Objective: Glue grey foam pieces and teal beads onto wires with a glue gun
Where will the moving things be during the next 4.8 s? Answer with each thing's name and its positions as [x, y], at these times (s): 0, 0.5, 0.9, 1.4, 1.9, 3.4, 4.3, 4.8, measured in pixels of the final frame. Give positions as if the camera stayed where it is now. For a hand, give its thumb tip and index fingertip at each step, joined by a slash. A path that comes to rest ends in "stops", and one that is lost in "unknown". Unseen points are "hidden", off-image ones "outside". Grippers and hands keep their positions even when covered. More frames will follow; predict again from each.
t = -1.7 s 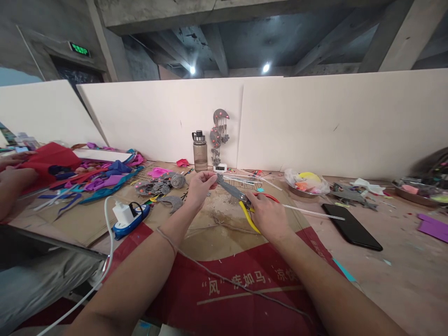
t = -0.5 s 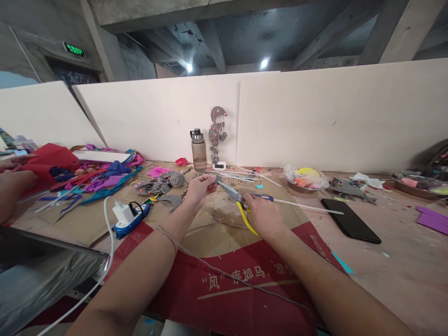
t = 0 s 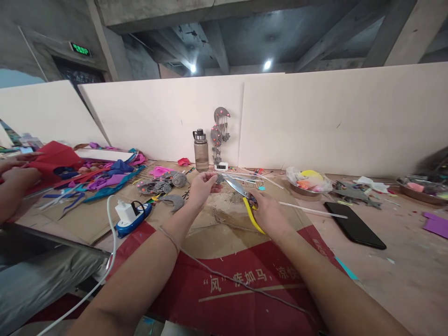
left hand: [220, 175]/[217, 177] [223, 178]/[220, 178] [222, 179]/[219, 177] [219, 179]/[218, 176] [219, 178]/[217, 176] [225, 182]/[221, 182] [226, 185]/[223, 185] [225, 184]/[221, 182]

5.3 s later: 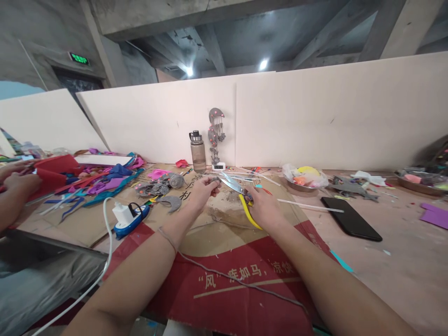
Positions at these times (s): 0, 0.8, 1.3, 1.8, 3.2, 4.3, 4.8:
scissors with yellow and red handles: [244, 193] [243, 193] [243, 194] [243, 194] [240, 184] [240, 192] [241, 190]
left hand: [221, 182]/[218, 184] [222, 186]/[223, 187] [222, 188]/[223, 188] [222, 188]/[222, 188] [226, 176]/[226, 175] [230, 184]/[230, 184] [226, 182]/[226, 181]
right hand: [250, 199]/[245, 192] [249, 199]/[243, 189] [249, 200]/[242, 193] [248, 201]/[242, 193] [236, 191]/[238, 177] [239, 201]/[238, 186] [235, 200]/[238, 184]

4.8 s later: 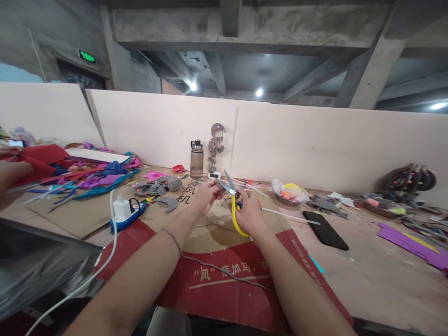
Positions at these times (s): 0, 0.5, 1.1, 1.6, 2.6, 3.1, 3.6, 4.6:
right hand: [231, 204]/[235, 190] [231, 202]/[235, 192] [232, 202]/[236, 192] [232, 203]/[236, 194] [231, 202]/[236, 192] [232, 202]/[236, 194] [232, 202]/[236, 194] [238, 197]/[241, 189]

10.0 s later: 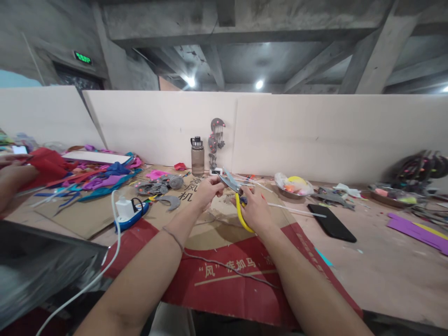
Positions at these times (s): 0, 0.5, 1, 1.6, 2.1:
scissors with yellow and red handles: [240, 192] [240, 193] [240, 191] [249, 186] [255, 184]
small grey foam piece: [223, 181] [223, 181] [221, 181] [226, 179] [234, 187]
left hand: [229, 186]/[227, 185] [227, 187]/[226, 187] [226, 184]/[225, 183] [229, 181]/[226, 186] [238, 192]/[238, 194]
right hand: [233, 198]/[239, 191] [233, 198]/[239, 191] [234, 196]/[237, 190] [241, 186]/[242, 189] [242, 191]/[248, 181]

